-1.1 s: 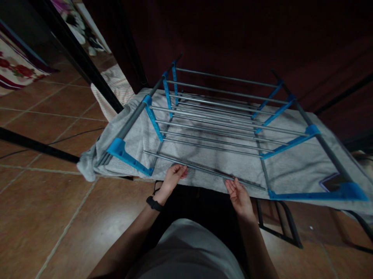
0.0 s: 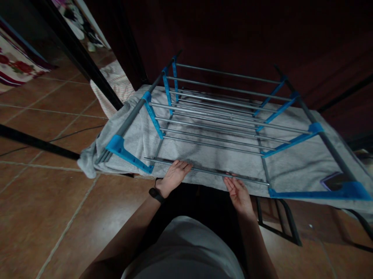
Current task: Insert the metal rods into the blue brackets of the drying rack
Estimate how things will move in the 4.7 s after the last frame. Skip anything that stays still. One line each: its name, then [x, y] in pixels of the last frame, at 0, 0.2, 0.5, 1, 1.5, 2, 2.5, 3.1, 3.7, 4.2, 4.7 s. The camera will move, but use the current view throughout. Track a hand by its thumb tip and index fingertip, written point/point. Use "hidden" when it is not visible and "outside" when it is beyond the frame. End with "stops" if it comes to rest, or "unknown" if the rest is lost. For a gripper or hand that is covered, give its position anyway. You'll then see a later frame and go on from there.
gray metal rods: [206, 170] [207, 171] [208, 172] [208, 172] [210, 174] [207, 175] [210, 176] [207, 180] [206, 179] [200, 183] [199, 183]
left hand: [188, 171]/[193, 168] [187, 171]/[193, 168] [186, 171]/[193, 168] [186, 171]/[193, 167] [190, 174]/[193, 171] [190, 177]/[193, 173] [192, 177]/[194, 174] [189, 183]/[191, 179] [192, 185]/[195, 180] [187, 188]/[190, 182] [189, 188]/[191, 183]
right hand: [233, 179]/[236, 181] [235, 178]/[236, 182] [237, 177]/[236, 180] [238, 179]/[239, 182] [242, 179]/[241, 181] [241, 181]/[241, 183] [245, 181]/[245, 183] [248, 181]/[246, 182] [243, 176]/[243, 180] [244, 181]/[246, 181] [245, 186]/[245, 185]

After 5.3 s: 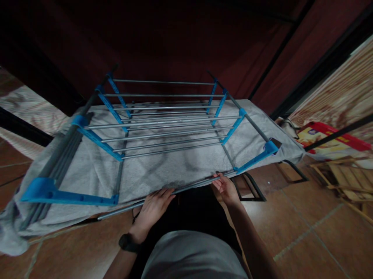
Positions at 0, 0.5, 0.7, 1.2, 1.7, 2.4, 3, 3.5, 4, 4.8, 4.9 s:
left hand: [173, 197]/[175, 192] [174, 195]/[176, 190] [174, 194]/[176, 189] [175, 193]/[176, 189] [176, 194]/[176, 191] [176, 194]/[176, 194] [175, 192]/[177, 189] [176, 194]/[177, 189] [168, 201]/[170, 192] [112, 212]/[116, 204] [113, 213]/[116, 205]
right hand: [220, 175]/[220, 175] [220, 174]/[221, 175] [221, 174]/[221, 175] [230, 177]/[231, 178] [236, 178]/[237, 176] [236, 178]/[236, 174] unknown

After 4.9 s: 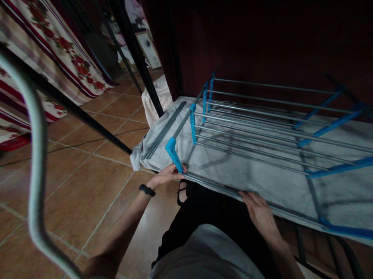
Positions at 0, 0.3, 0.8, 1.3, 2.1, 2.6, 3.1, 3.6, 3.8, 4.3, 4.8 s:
left hand: [185, 178]/[185, 173] [186, 180]/[183, 174] [187, 180]/[183, 174] [186, 180]/[184, 174] [182, 178]/[183, 173] [183, 175]/[184, 171] [183, 175]/[185, 171] [183, 174]/[185, 173] [183, 174]/[185, 172] [174, 148]/[176, 144] [192, 102]/[197, 109]
right hand: [247, 203]/[239, 194] [248, 203]/[239, 194] [242, 202]/[237, 193] [190, 180]/[185, 175] [187, 180]/[182, 173] [188, 178]/[181, 172] [188, 178]/[184, 174] [188, 178]/[185, 176] [188, 178]/[185, 174] [230, 147]/[224, 139] [235, 130]/[232, 127]

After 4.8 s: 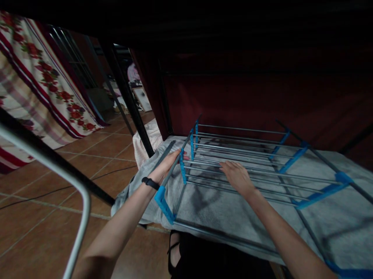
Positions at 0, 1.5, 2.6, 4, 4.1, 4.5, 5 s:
right hand: [221, 170]/[219, 167] [222, 167]/[218, 164] [242, 168]/[242, 169] [230, 243]/[226, 233] [230, 246]/[227, 238] [230, 242]/[231, 244] [229, 238]/[227, 241]

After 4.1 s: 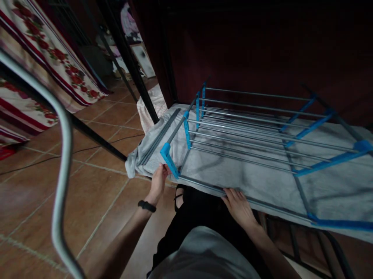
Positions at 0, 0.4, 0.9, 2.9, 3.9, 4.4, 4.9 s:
drying rack with blue brackets: [238, 139] [238, 138] [239, 136] [254, 129] [246, 130] [250, 135] [250, 136]
gray metal rods: [231, 195] [231, 193] [231, 192] [247, 189] [240, 186] [242, 189] [242, 188]
left hand: [163, 161]/[169, 166] [174, 166]/[180, 174] [173, 163]/[177, 173] [182, 159]/[185, 170] [185, 161]/[185, 170] [179, 161]/[186, 167] [180, 158]/[184, 158]

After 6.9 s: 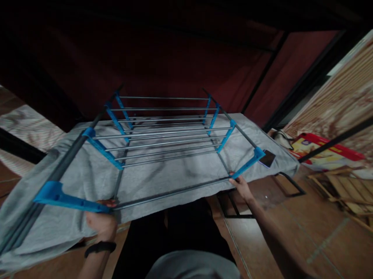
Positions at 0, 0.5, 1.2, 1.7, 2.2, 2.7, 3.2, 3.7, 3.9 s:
gray metal rod: hidden hidden [53, 181] [57, 182] [12, 204] [169, 199] [183, 206] [175, 209] [175, 209]
left hand: [103, 203]/[109, 205] [96, 205]/[111, 205] [38, 227]/[41, 222] [52, 222]/[50, 226] [77, 272]/outside [114, 269]/[118, 273] [121, 253]/[127, 246] [140, 241]/[145, 233] [149, 233]/[151, 227]
right hand: [230, 179]/[231, 176] [231, 182]/[231, 179] [196, 210]/[193, 207] [191, 210]/[186, 210] [178, 217]/[174, 217] [182, 207]/[183, 197] [213, 186]/[211, 181] [210, 181]/[212, 182] [213, 181]/[214, 181]

